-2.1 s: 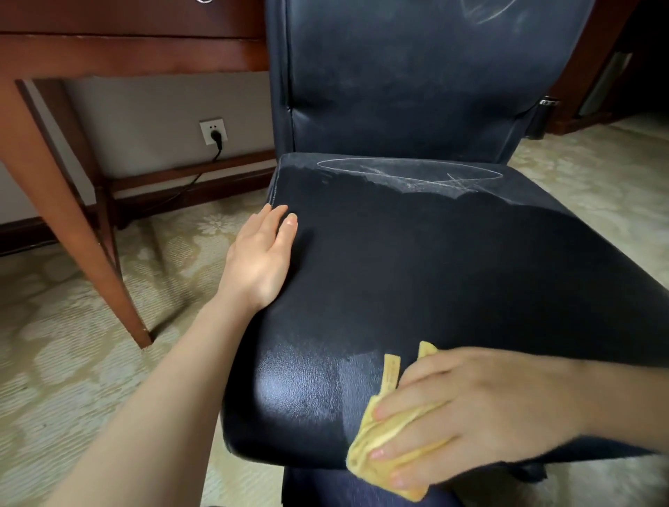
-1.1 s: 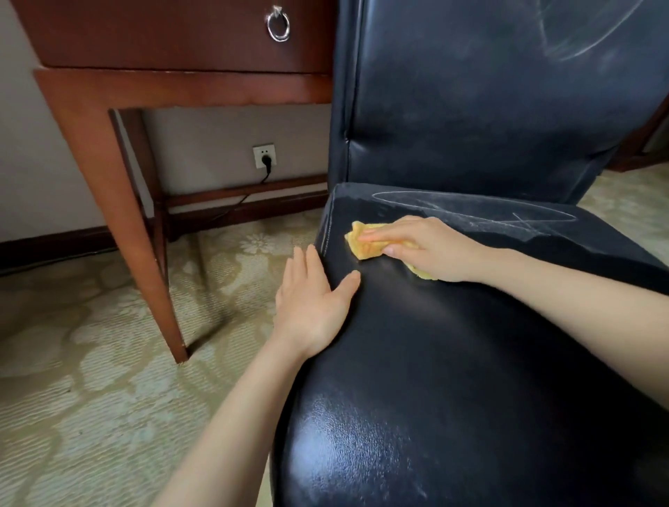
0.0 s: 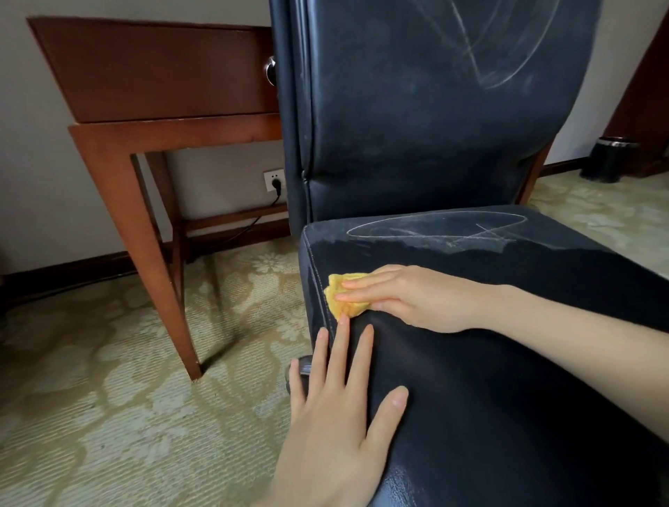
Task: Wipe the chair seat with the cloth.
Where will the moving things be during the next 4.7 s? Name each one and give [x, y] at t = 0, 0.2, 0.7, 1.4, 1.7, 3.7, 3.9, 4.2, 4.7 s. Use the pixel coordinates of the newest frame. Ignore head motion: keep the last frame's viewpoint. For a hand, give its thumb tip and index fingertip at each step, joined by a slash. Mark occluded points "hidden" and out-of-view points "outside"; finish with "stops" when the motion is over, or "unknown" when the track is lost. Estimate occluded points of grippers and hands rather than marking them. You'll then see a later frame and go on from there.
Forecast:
yellow cloth: [347, 294] [346, 291] [374, 317] [314, 266] [342, 307] [260, 357] [255, 350] [351, 399] [380, 396]
black leather swivel chair: [486, 287] [480, 291] [474, 288] [438, 290] [432, 298] [403, 320] [395, 331] [406, 327] [423, 314]
left hand: [402, 411]/[370, 319] [400, 412]/[356, 314] [473, 426]/[430, 392] [461, 451]/[448, 404] [300, 354]/[268, 317] [221, 392]/[232, 341] [222, 393]/[235, 340] [246, 389]/[257, 336] [304, 368]/[287, 322]
right hand: [371, 303]/[335, 294] [370, 301]/[333, 290] [398, 328]/[358, 315] [332, 274]/[302, 267] [366, 319]/[329, 300] [266, 381]/[274, 368] [256, 375]/[262, 372] [369, 442]/[340, 447] [405, 423]/[371, 418]

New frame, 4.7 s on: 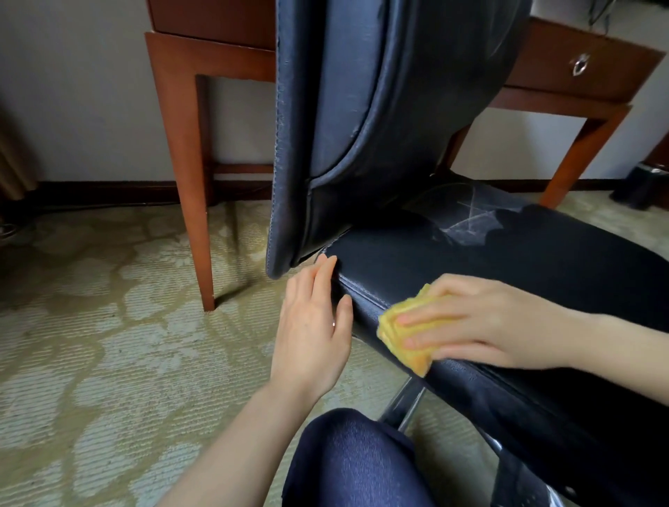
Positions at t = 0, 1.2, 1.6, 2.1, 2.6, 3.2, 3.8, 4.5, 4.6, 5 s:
yellow cloth: [411, 330] [369, 274] [502, 272] [449, 214] [465, 283] [445, 206] [429, 271] [427, 201] [416, 197] [400, 216]
black leather swivel chair: [470, 261] [466, 260] [473, 260] [476, 259] [484, 255] [479, 259] [482, 257] [460, 251] [456, 248] [463, 250]
left hand: [345, 294]/[332, 255] [332, 296]/[328, 274] [381, 310]/[364, 271] [389, 319]/[363, 283] [399, 309]/[361, 285] [391, 314]/[362, 285] [394, 311]/[363, 288] [397, 312]/[365, 289] [397, 310]/[365, 288] [392, 311]/[356, 297]
right hand: [430, 355]/[400, 347] [376, 291]/[357, 265] [504, 278]/[491, 251] [449, 216]/[438, 208] [478, 298]/[454, 270] [442, 205]/[431, 197] [446, 290]/[421, 259] [425, 203]/[411, 195] [424, 203]/[406, 192] [411, 227]/[386, 217]

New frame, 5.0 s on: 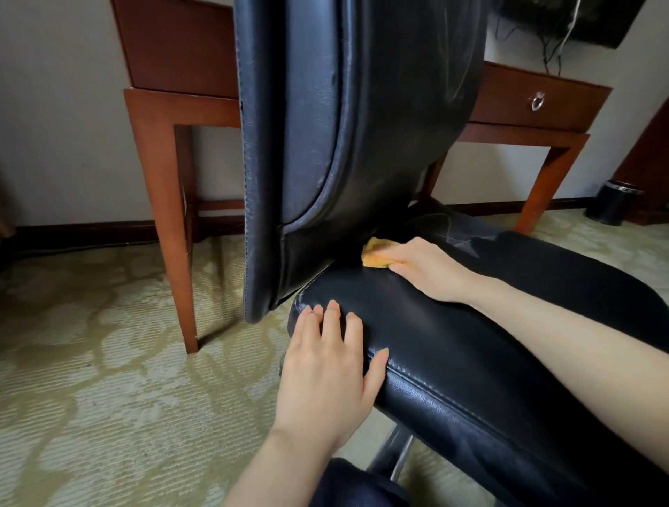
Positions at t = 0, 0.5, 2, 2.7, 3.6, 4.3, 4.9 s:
yellow cloth: [378, 253] [440, 302] [428, 275] [495, 307] [585, 328] [586, 297] [532, 293]
black leather swivel chair: [439, 287] [461, 287] [486, 293] [526, 312] [544, 331] [596, 338] [563, 338]
left hand: [373, 354]/[337, 339] [362, 336]/[329, 325] [380, 327]/[333, 285] [466, 396]/[390, 300] [561, 462]/[487, 341] [496, 474]/[440, 317] [438, 376]/[419, 330]
right hand: [390, 263]/[365, 254] [455, 322]/[430, 290] [453, 292]/[425, 278] [537, 309]/[496, 299] [622, 343]/[586, 322] [619, 301]/[595, 286] [541, 302]/[524, 285]

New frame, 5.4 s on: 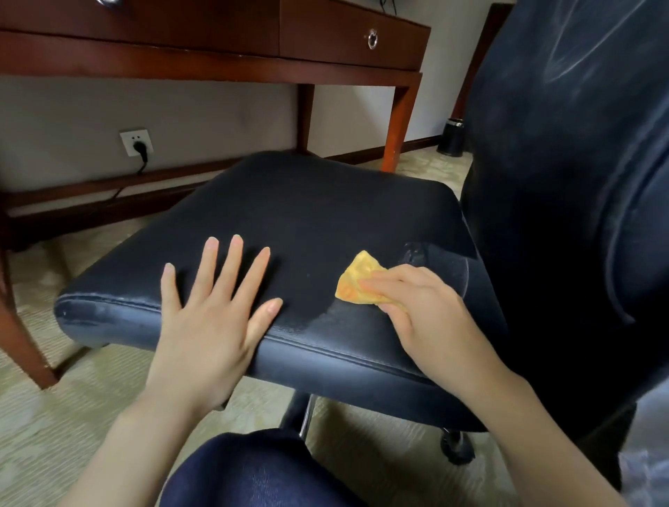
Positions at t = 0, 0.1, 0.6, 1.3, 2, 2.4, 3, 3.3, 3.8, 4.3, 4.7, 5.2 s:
yellow cloth: [362, 280] [388, 274] [424, 225] [347, 313] [438, 231] [453, 232] [466, 321] [459, 269] [482, 228] [489, 255] [497, 286] [482, 312]
black leather swivel chair: [397, 256] [402, 256] [402, 252] [400, 257] [413, 253] [408, 252] [413, 259] [413, 257] [408, 252] [404, 249] [410, 253] [417, 256]
left hand: [269, 297]/[257, 258] [266, 294]/[253, 257] [296, 295]/[279, 256] [316, 289]/[300, 264] [362, 362]/[316, 286] [364, 360]/[314, 288] [363, 361]/[314, 287] [364, 363]/[317, 286] [367, 362]/[316, 294] [362, 358]/[313, 291] [363, 360]/[314, 287] [369, 357]/[321, 277]
right hand: [389, 299]/[359, 285] [418, 293]/[385, 275] [447, 237]/[435, 214] [383, 359]/[341, 326] [460, 246]/[447, 229] [467, 254]/[461, 237] [489, 391]/[461, 320] [482, 294]/[467, 278] [443, 228]/[440, 213] [451, 236]/[442, 221] [481, 325]/[436, 255] [492, 335]/[472, 310]

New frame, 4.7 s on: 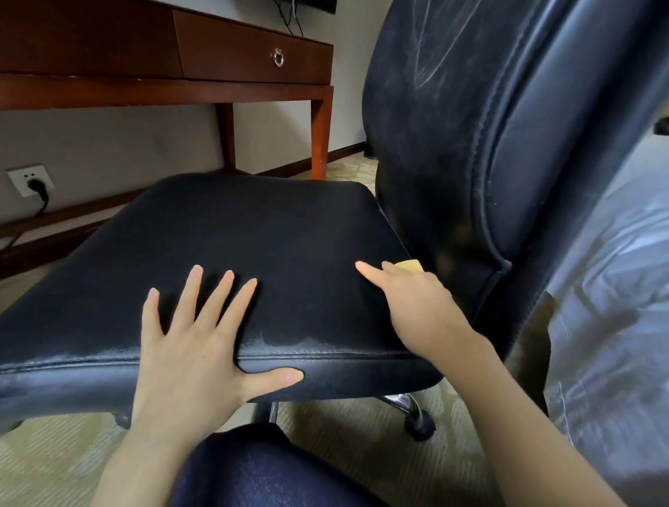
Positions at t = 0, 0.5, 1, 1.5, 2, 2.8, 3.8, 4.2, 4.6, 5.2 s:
yellow cloth: [410, 268] [401, 293] [201, 316] [328, 328] [342, 304] [212, 325] outside [175, 398] [354, 382] [217, 360]
left hand: [299, 359]/[246, 300] [304, 355]/[250, 290] [260, 389]/[185, 256] [234, 392]/[153, 266] [243, 389]/[159, 268] [92, 304]/[43, 280] outside outside [132, 308]/[83, 258] [164, 324]/[157, 268]
right hand: [404, 304]/[355, 249] [412, 311]/[392, 292] [223, 332]/[196, 330] [353, 346]/[316, 330] [352, 315]/[320, 301] [233, 345]/[201, 331] [8, 388]/outside [193, 406]/[163, 397] [392, 383]/[334, 375] [213, 381]/[189, 367]

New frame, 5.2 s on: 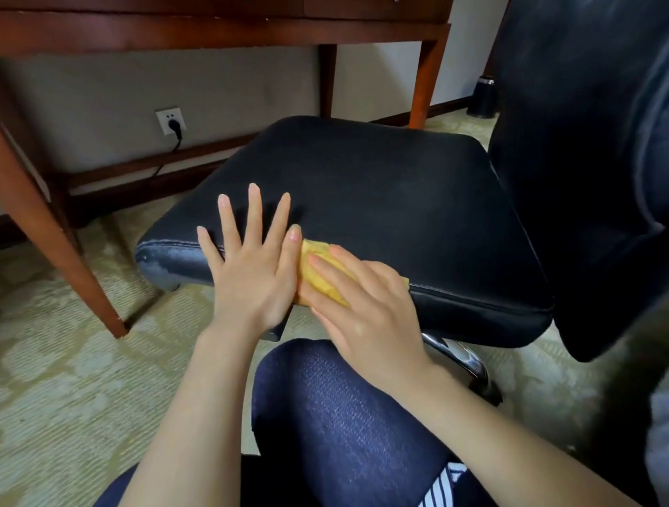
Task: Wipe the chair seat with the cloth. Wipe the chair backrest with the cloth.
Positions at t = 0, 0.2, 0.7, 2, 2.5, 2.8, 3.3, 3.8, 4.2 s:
yellow cloth: [326, 272] [392, 316] [526, 301] [289, 233] [144, 146] outside hidden hidden hidden
black leather swivel chair: [429, 204] [415, 203] [410, 200] [427, 212] [356, 214] stops
left hand: [292, 231]/[284, 188] [296, 229]/[283, 192] [303, 232]/[290, 194] [243, 198]/[235, 191] [106, 113]/[133, 143] outside unknown
right hand: [322, 287]/[304, 272] [396, 322]/[372, 309] [522, 321]/[527, 292] [253, 204]/[229, 202] [117, 119]/[110, 127] unknown

